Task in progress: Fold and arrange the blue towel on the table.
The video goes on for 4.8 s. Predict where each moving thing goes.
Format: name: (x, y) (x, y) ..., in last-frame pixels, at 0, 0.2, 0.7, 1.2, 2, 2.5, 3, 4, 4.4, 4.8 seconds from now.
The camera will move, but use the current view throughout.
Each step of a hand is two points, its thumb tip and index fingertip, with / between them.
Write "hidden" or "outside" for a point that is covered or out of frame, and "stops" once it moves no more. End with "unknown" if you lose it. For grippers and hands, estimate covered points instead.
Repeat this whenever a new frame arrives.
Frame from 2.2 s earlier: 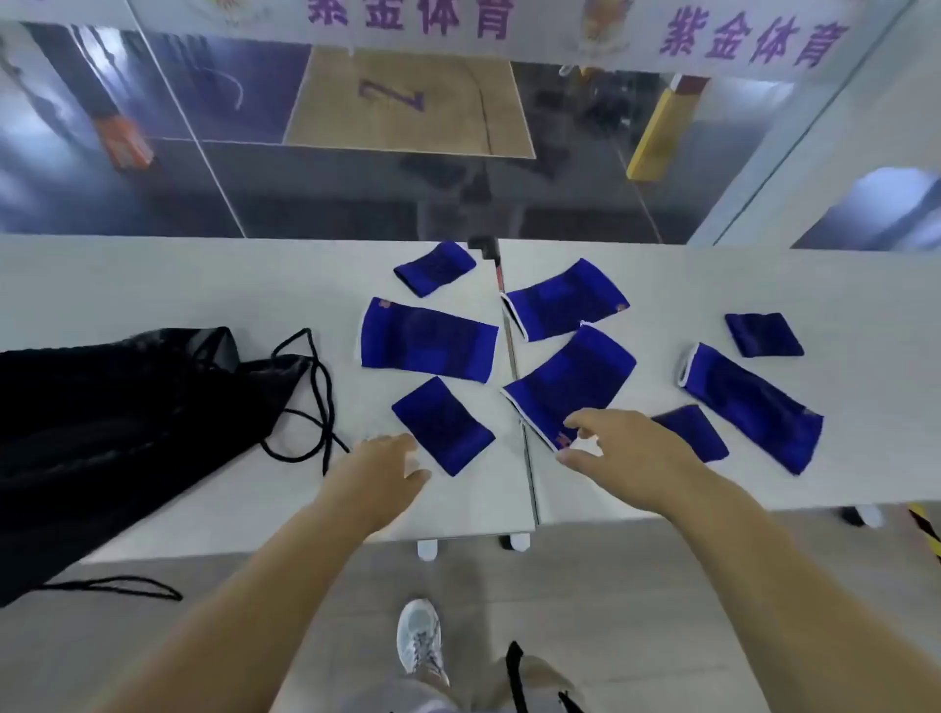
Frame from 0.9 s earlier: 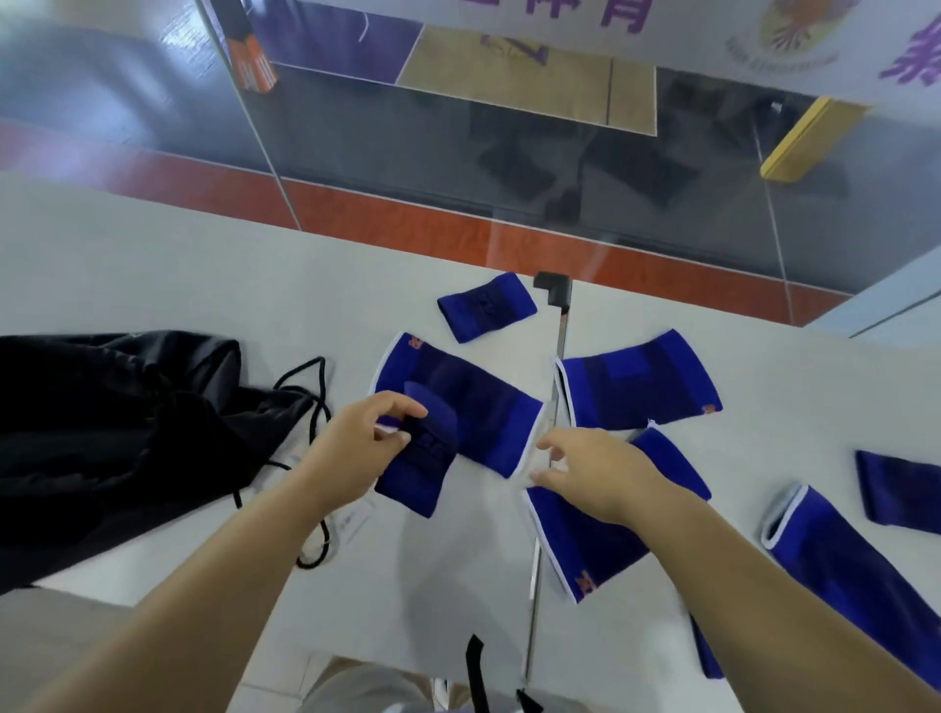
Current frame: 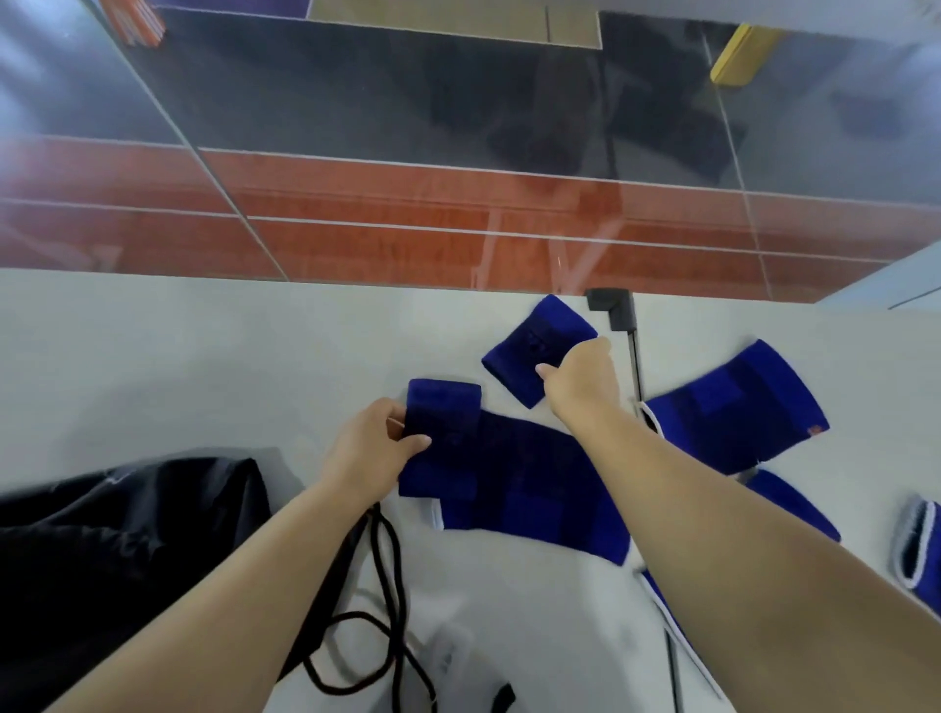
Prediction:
small blue cloth band: (440, 438) (443, 435) (498, 465) (541, 558) (542, 567) (562, 565) (564, 583) (526, 589) (506, 567) (517, 579)
small blue cloth band: (538, 350) (537, 357) (638, 377) (650, 548) (545, 557) (563, 562) (564, 576) (529, 586) (508, 564) (521, 576)
left hand: (423, 435)/(416, 426) (419, 430)/(421, 422) (487, 468)/(493, 460) (505, 573)/(522, 578) (537, 590)/(537, 573) (564, 624)/(539, 543) (563, 622)/(573, 590) (556, 673)/(560, 624) (537, 654)/(543, 597) (590, 678)/(572, 634)
right hand: (547, 367)/(582, 355) (557, 367)/(567, 370) (670, 387)/(676, 377) (686, 566)/(693, 556) (575, 576)/(583, 547) (608, 612)/(605, 556) (607, 615)/(597, 583) (641, 623)/(629, 585) (646, 643)/(633, 603) (705, 712)/(697, 662)

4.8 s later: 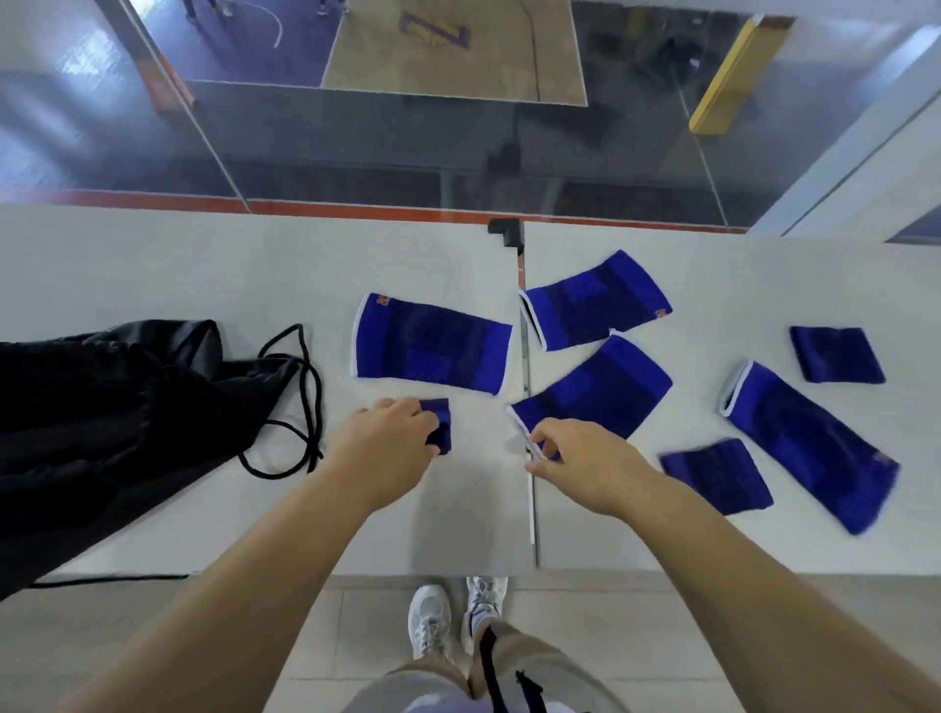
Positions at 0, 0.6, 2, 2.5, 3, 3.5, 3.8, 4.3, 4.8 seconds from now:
small blue cloth band: (718, 476) (718, 476) (814, 349) (772, 316) (762, 303) (759, 318) (766, 320) (774, 309) (793, 311)
small blue cloth band: (837, 354) (837, 354) (837, 354) (819, 357) (834, 359) (804, 304) (762, 318) (770, 308) (789, 309)
left hand: (439, 433)/(436, 421) (652, 510)/(636, 493) (793, 344)/(800, 339) (756, 298)/(752, 308) (742, 301)/(746, 300) (739, 304)/(741, 324) (758, 305)/(749, 319) (766, 304)/(763, 299) (780, 320)/(773, 286)
right hand: (523, 457)/(529, 438) (766, 550)/(758, 523) (904, 397)/(892, 385) (843, 342)/(829, 323) (869, 345)/(876, 345) (829, 305)/(837, 295) (778, 323)/(786, 321) (787, 315)/(783, 296) (812, 320)/(796, 291)

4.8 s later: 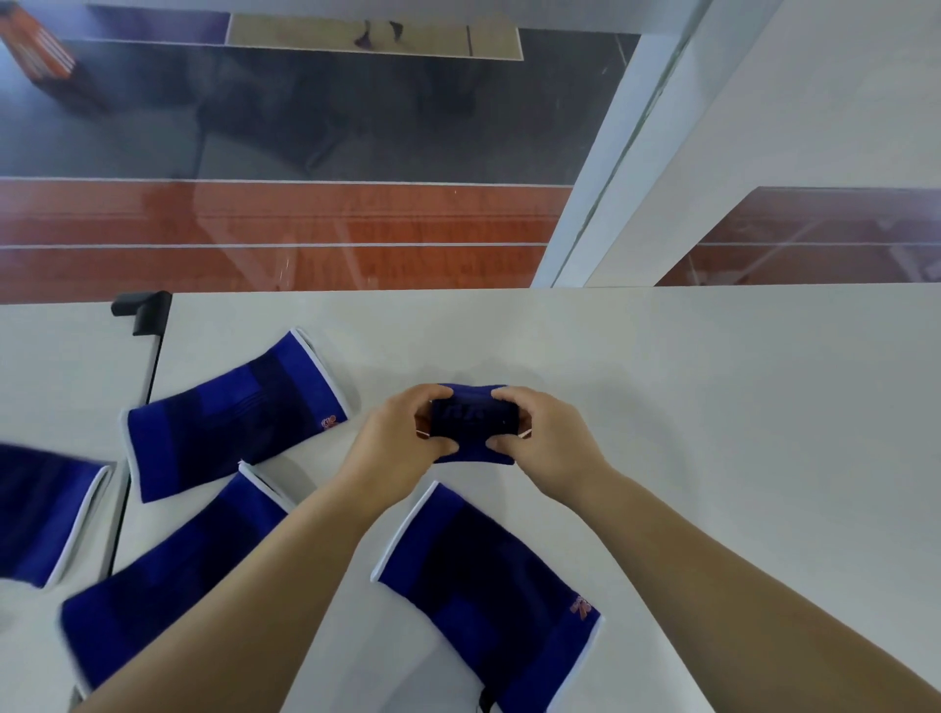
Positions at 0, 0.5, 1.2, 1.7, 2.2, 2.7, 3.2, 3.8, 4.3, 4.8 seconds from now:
small blue cloth band: (473, 425) (463, 440) (452, 422) (451, 363) (446, 372) stops
small blue cloth band: (473, 420) (463, 436) (455, 419) (454, 360) (445, 369) stops
large blue white-trimmed cloth sleeve: (488, 594) (488, 594) (488, 594) (488, 594) (488, 594) (483, 569) (472, 586) (478, 601) stops
large blue white-trimmed cloth sleeve: (174, 576) (174, 576) (174, 576) (174, 576) (174, 576) (174, 576) (174, 576) (201, 580) (241, 603) (416, 599)
left hand: (452, 442)/(453, 389) (442, 418)/(439, 401) (431, 456)/(445, 433) (440, 374)/(455, 352) (435, 473)/(439, 444) (398, 640)/(400, 596) (323, 695)/(326, 645) (196, 576)/(169, 520) (228, 568)/(241, 537) (386, 562)/(384, 532)
right hand: (493, 439)/(486, 393) (488, 420)/(490, 419) (517, 438)/(523, 424) (524, 459)/(534, 434) (538, 566)/(525, 523) (512, 647)/(516, 564) (487, 639)/(501, 591) (369, 632)/(392, 584) (408, 640)/(425, 600) (474, 578)/(473, 577)

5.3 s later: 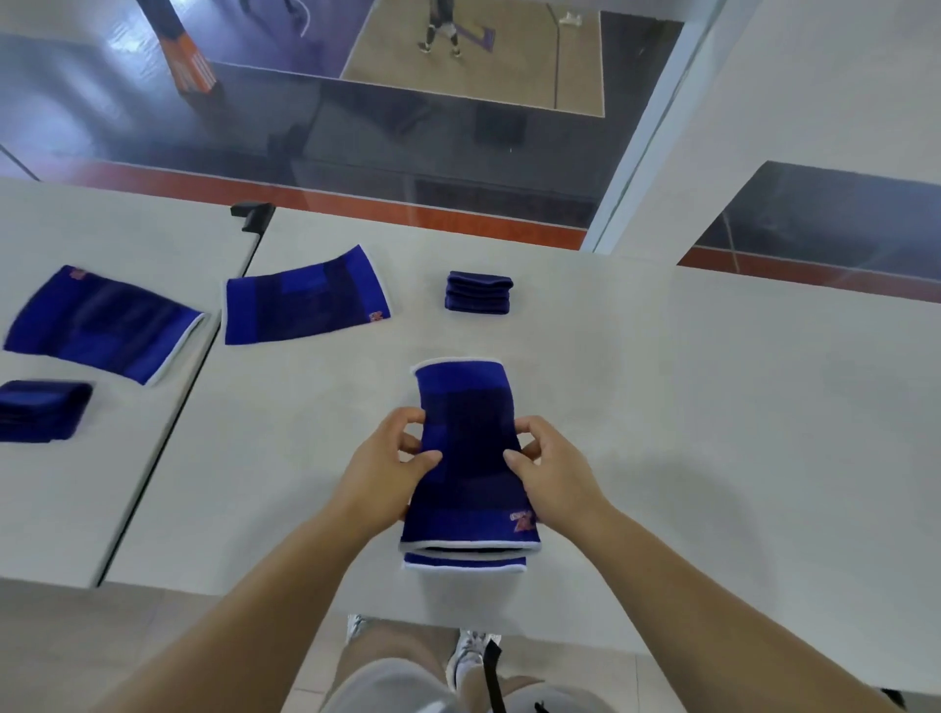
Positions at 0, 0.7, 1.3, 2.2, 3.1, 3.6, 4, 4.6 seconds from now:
large blue white-trimmed cloth sleeve: (466, 478) (465, 478) (471, 440) (471, 474) (482, 445) stops
large blue white-trimmed cloth sleeve: (469, 456) (465, 474) (471, 434) (471, 466) (478, 439) stops
large blue white-trimmed cloth sleeve: (103, 325) (103, 325) (103, 325) (103, 325) (103, 325) (103, 325) (98, 318) (219, 353)
large blue white-trimmed cloth sleeve: (306, 298) (306, 298) (306, 298) (306, 298) (306, 298) (306, 298) (315, 312) (353, 385)
left hand: (432, 444)/(436, 418) (429, 459)/(426, 465) (439, 452)/(440, 401) (409, 470)/(405, 465) (314, 455)/(305, 448) (146, 357)/(148, 357) (138, 334)/(129, 316) (219, 377)/(244, 341)
right hand: (512, 447)/(500, 433) (505, 473)/(513, 475) (508, 456)/(503, 397) (488, 474)/(482, 435) (415, 427)/(418, 405) (273, 342)/(291, 317) (263, 328)/(288, 311) (330, 413)/(365, 361)

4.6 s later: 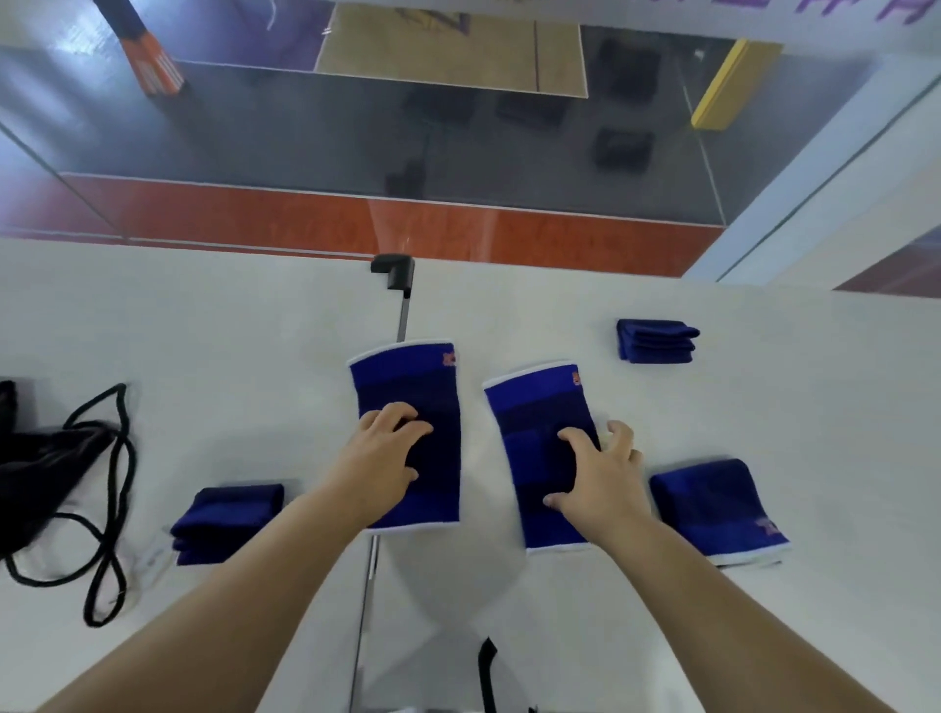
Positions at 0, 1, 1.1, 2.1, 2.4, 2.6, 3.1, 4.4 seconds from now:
large blue white-trimmed cloth sleeve: (410, 435) (439, 497) (436, 493) (450, 499) (456, 508) (464, 485) (479, 469) (732, 527)
large blue white-trimmed cloth sleeve: (547, 454) (478, 454) (472, 465) (452, 492) (457, 502) (465, 479) (480, 462) (722, 519)
left hand: (418, 463)/(430, 418) (451, 455)/(456, 446) (437, 460)/(445, 431) (419, 494)/(394, 455) (419, 494)/(416, 485) (419, 472)/(412, 459) (447, 467)/(455, 414) (612, 486)/(608, 487)
right hand: (544, 492)/(563, 430) (509, 456)/(494, 391) (506, 463)/(492, 400) (497, 511)/(494, 480) (494, 492)/(504, 485) (512, 477)/(528, 447) (516, 474)/(514, 438) (765, 496)/(758, 477)

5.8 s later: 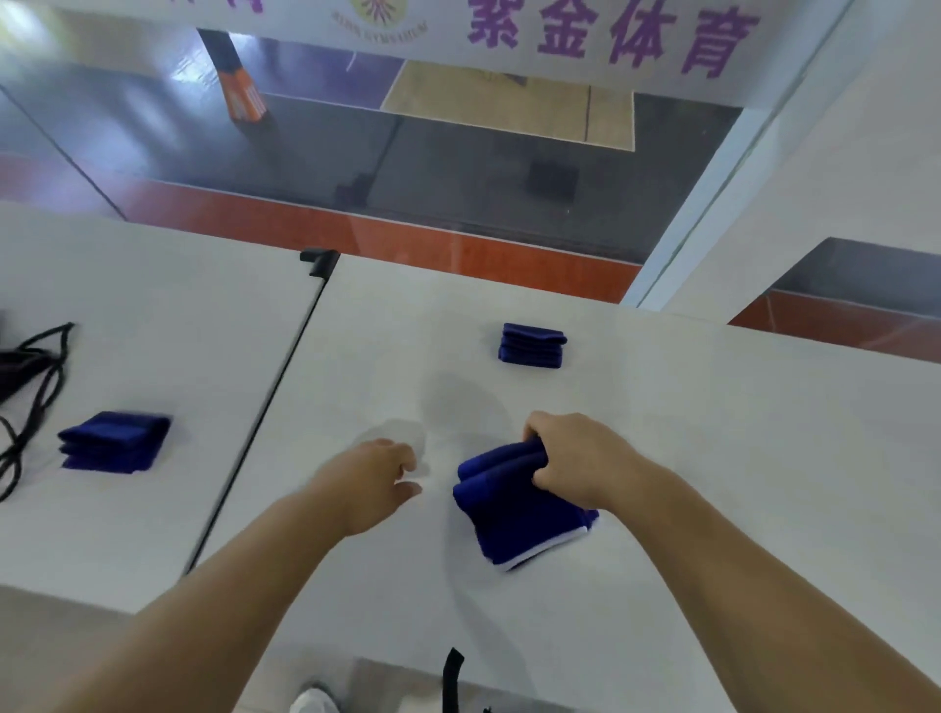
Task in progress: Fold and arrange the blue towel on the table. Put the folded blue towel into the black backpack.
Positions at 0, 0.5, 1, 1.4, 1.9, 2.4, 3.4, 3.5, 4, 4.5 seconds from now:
large blue white-trimmed cloth sleeve: (525, 507) (271, 582) outside outside outside outside outside outside outside outside
large blue white-trimmed cloth sleeve: (525, 504) (269, 579) outside outside outside outside outside outside outside outside
large blue white-trimmed cloth sleeve: (519, 492) (243, 583) outside outside outside outside outside outside outside outside
large blue white-trimmed cloth sleeve: (519, 488) (243, 578) outside outside outside outside outside outside outside outside
black drawstring backpack: (18, 370) (18, 370) (18, 370) (18, 370) (18, 370) outside outside outside outside outside
left hand: (422, 479)/(413, 463) (97, 601)/(109, 568) outside outside outside outside outside outside outside outside
right hand: (541, 464)/(528, 450) (306, 537)/(286, 512) outside outside outside outside outside outside outside (16, 511)/(84, 468)

